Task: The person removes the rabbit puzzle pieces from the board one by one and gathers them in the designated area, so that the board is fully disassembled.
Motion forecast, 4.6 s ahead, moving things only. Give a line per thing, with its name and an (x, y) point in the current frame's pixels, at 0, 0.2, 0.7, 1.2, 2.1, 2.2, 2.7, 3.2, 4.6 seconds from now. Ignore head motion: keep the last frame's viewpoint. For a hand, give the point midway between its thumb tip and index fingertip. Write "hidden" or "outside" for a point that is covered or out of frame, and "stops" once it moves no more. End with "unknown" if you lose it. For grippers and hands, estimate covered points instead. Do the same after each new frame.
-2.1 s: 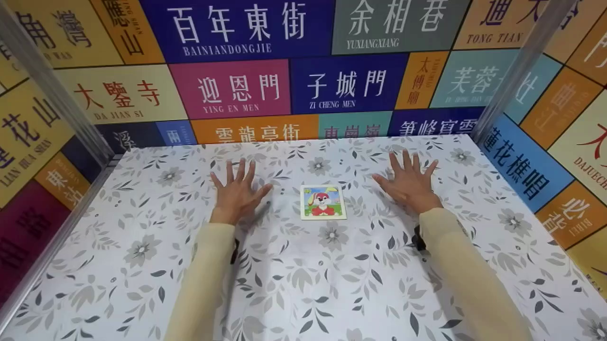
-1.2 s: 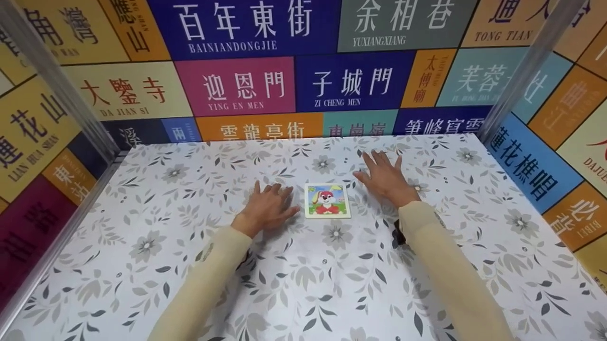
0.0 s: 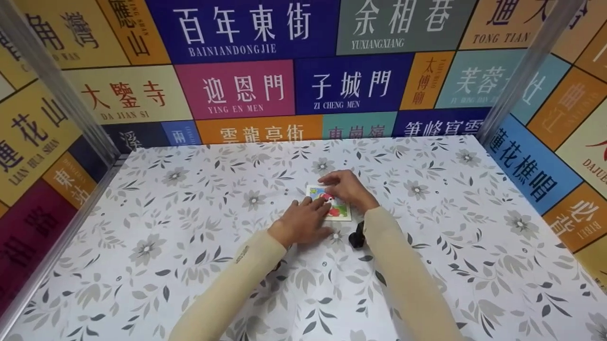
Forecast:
blue and green puzzle corner piece: (315, 193) (315, 193) (315, 193) (314, 192) (313, 194) (313, 194) (311, 192) (322, 182) hidden
right hand: (329, 182) (328, 184) (328, 185) (324, 185) (322, 184) (322, 184) (320, 183) (330, 174) (360, 175)

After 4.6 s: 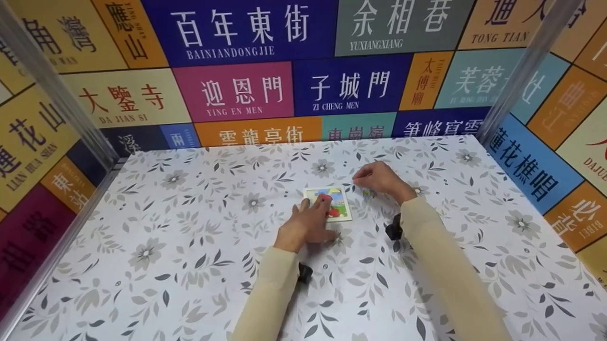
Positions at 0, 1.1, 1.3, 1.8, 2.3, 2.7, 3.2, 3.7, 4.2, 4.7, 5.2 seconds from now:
blue and red puzzle edge piece: (325, 193) (325, 193) (325, 193) (322, 194) (323, 195) (323, 194) (325, 194) (323, 194) (323, 192) (342, 178) (379, 184)
left hand: (342, 212) (355, 213) (353, 212) unknown
right hand: (360, 176) (331, 183) (332, 184) (329, 185) (332, 186) (330, 184) (332, 185) (332, 185) (333, 183) (350, 169) (387, 177)

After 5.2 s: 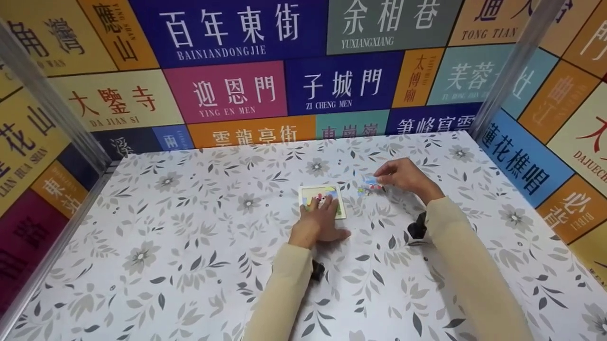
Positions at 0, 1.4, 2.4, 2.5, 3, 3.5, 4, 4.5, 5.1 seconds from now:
blue and yellow puzzle corner piece: (332, 193) (332, 193) (333, 192) (332, 192) (332, 192) (344, 178) (392, 184) (397, 193) (395, 192)
right hand: (381, 174) (347, 181) (336, 190) (336, 189) (338, 185) (352, 169) (398, 174) (402, 183) (389, 173)

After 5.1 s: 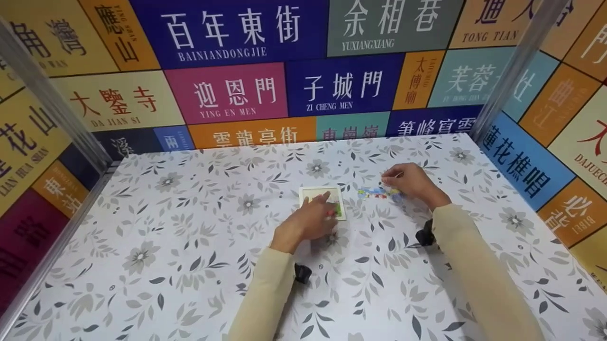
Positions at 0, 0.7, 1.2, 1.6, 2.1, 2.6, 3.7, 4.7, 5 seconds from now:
green and yellow puzzle edge piece: hidden (310, 203) (310, 203) (310, 203) (311, 201) (312, 201) (332, 184) (366, 205) (367, 208)
right hand: (389, 175) (334, 175) (322, 187) (321, 192) (320, 192) (319, 192) (339, 176) (374, 199) (372, 193)

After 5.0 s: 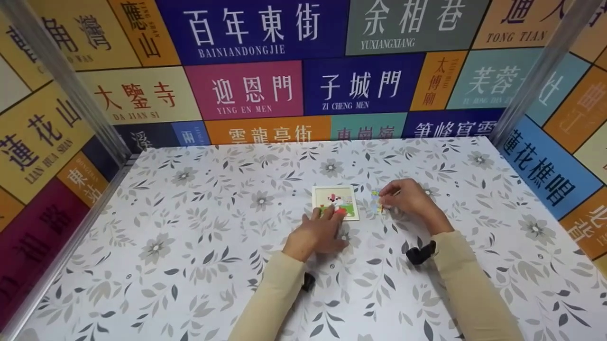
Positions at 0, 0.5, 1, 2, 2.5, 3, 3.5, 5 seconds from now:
rabbit face puzzle piece: (334, 200) (334, 200) (334, 200) (334, 201) (334, 201) (335, 199) (355, 187) (396, 206)
right hand: (386, 195) (376, 190) (352, 184) (341, 192) (344, 191) (340, 189) (362, 176) (398, 194)

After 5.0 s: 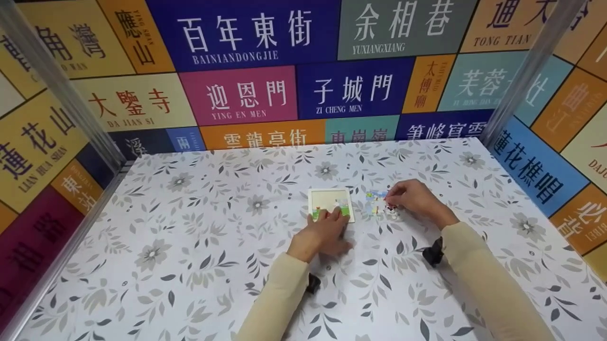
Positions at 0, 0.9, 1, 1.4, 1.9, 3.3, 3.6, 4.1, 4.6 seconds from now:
pale blue and green puzzle edge piece: (342, 204) (342, 204) (341, 203) (341, 204) (347, 194) (413, 208) stops
right hand: (392, 195) (351, 195) (350, 195) (351, 197) (357, 187) (420, 200) (419, 201) (417, 205) (413, 201)

